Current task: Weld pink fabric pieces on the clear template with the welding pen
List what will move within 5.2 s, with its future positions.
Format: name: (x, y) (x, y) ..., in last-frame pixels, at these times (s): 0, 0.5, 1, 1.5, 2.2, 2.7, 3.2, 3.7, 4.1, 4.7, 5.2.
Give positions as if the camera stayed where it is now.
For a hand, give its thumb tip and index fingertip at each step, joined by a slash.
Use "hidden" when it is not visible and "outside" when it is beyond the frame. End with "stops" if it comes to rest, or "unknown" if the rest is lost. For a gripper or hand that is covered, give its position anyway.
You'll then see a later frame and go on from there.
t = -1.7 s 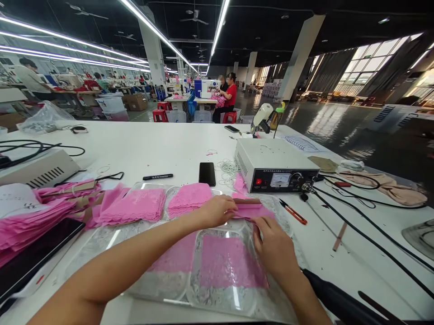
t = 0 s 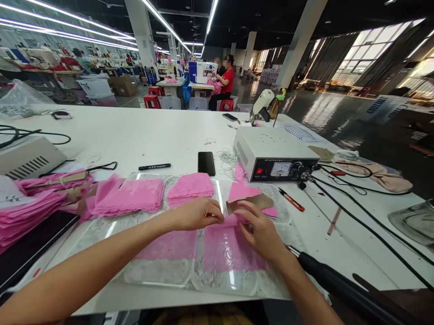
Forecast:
brown cardboard strip: (251, 203) (249, 213) (254, 218) (250, 214) stops
plain pink fabric piece: (231, 220) (228, 242) (229, 242) (231, 244) stops
left hand: (220, 220)/(223, 228) (211, 259)/(212, 267) (209, 258)/(208, 264) (214, 261)/(209, 269) (209, 257)/(212, 267) (214, 263)/(215, 266) stops
right hand: (242, 220)/(235, 215) (249, 253)/(240, 252) (250, 243)/(243, 247) (262, 264)/(252, 263) (262, 262)/(258, 265) (262, 259)/(259, 262) (258, 260)/(254, 264) (257, 246)/(254, 245) (254, 241)/(253, 244) (248, 238)/(248, 237) (248, 237)/(248, 240)

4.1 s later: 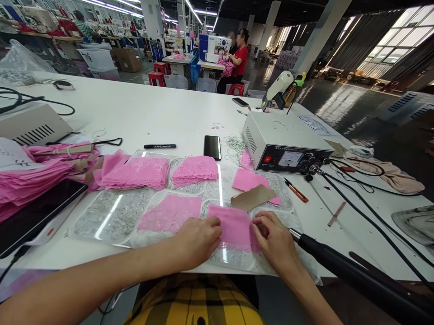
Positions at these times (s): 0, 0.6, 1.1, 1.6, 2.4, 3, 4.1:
plain pink fabric piece: (233, 226) (231, 226) (231, 225) (230, 225) (182, 218) (181, 218) (175, 218)
left hand: (217, 238)/(214, 242) (215, 238)/(214, 242) (216, 238)/(214, 240) (217, 239)/(214, 242) (180, 208)/(186, 206) (170, 210)/(176, 204) (154, 223)/(171, 218)
right hand: (255, 223)/(253, 226) (249, 220)/(249, 220) (249, 219)/(249, 223) (247, 221)/(248, 225) (188, 207)/(188, 206) (199, 209)/(199, 211) (198, 222)/(189, 226)

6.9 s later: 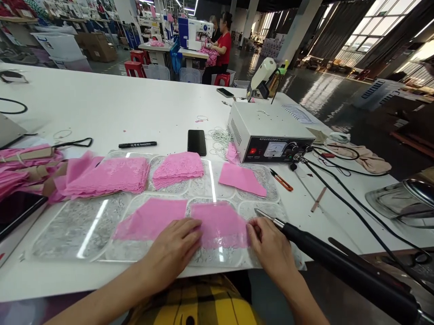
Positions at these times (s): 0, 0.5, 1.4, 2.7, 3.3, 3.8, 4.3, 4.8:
black welding pen: (332, 262) (332, 262) (332, 262) (332, 262) (333, 259) (344, 262) (335, 269) (330, 267)
plain pink fabric piece: (220, 224) (219, 224) (225, 229) (229, 226) stops
left hand: (199, 239)/(204, 235) (196, 235)/(201, 237) (193, 241)/(196, 245) (218, 247)/(231, 239) (226, 258)/(237, 231) stops
right hand: (250, 224)/(250, 228) (251, 223)/(251, 229) (254, 239)/(260, 249) (288, 257)/(290, 254) (322, 252)/(333, 237) (367, 265)/(353, 247) (365, 277)/(351, 257) (356, 271)/(343, 257)

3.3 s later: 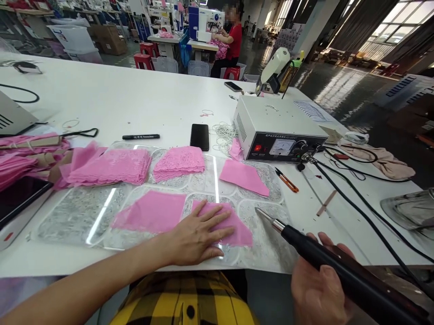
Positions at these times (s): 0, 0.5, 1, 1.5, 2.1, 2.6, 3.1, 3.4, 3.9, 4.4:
black welding pen: (336, 268) (352, 274) (345, 284) (339, 281) (344, 284) (303, 275) (262, 265) (238, 259) (233, 256) (229, 255)
left hand: (222, 255)/(234, 230) (224, 257)/(234, 230) (224, 256)/(235, 230) (224, 257)/(234, 230) (224, 257)/(234, 230) (172, 231)/(196, 232) (179, 235)/(196, 235) stops
right hand: (324, 259)/(338, 245) (375, 279)/(361, 257) (372, 292)/(357, 269) (362, 284)/(348, 267) (356, 282)/(347, 268) unknown

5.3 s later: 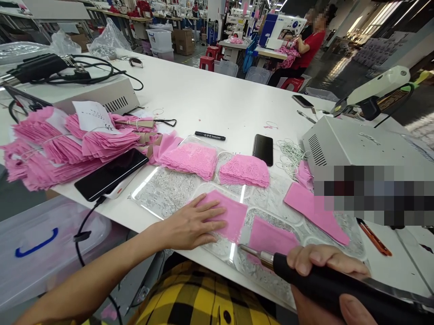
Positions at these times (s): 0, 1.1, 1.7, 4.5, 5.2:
black welding pen: (336, 292) (345, 292) (347, 290) (310, 257) (338, 261)
left hand: (216, 241)/(227, 225) (230, 258)/(239, 235) (228, 258)/(238, 234) (208, 221)/(218, 214) (216, 222)/(228, 211)
right hand: (348, 295)/(334, 272) (349, 295)/(334, 269) (353, 291)/(339, 265) (323, 258)/(312, 240) (332, 259)/(321, 236)

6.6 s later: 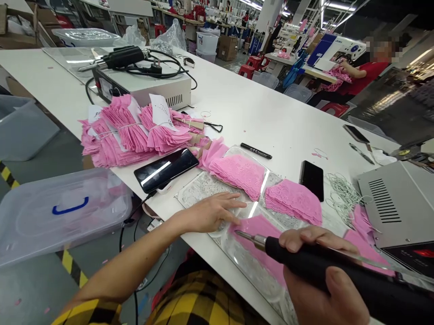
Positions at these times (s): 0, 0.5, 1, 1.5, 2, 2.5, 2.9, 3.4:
black welding pen: (339, 277) (320, 262) (333, 262) (325, 255) (342, 256) (382, 260) (381, 257) (374, 251)
left hand: (217, 215)/(240, 227) (216, 216)/(237, 228) (211, 213)/(230, 226) (213, 215)/(232, 227) (213, 215)/(234, 226) (230, 224)/(241, 224) stops
right hand: (333, 266)/(322, 247) (309, 253)/(304, 238) (318, 249)/(313, 235) (311, 242)/(308, 229) (329, 241)/(326, 230) (351, 236)/(351, 227) (352, 234)/(353, 226) (343, 228)/(343, 225)

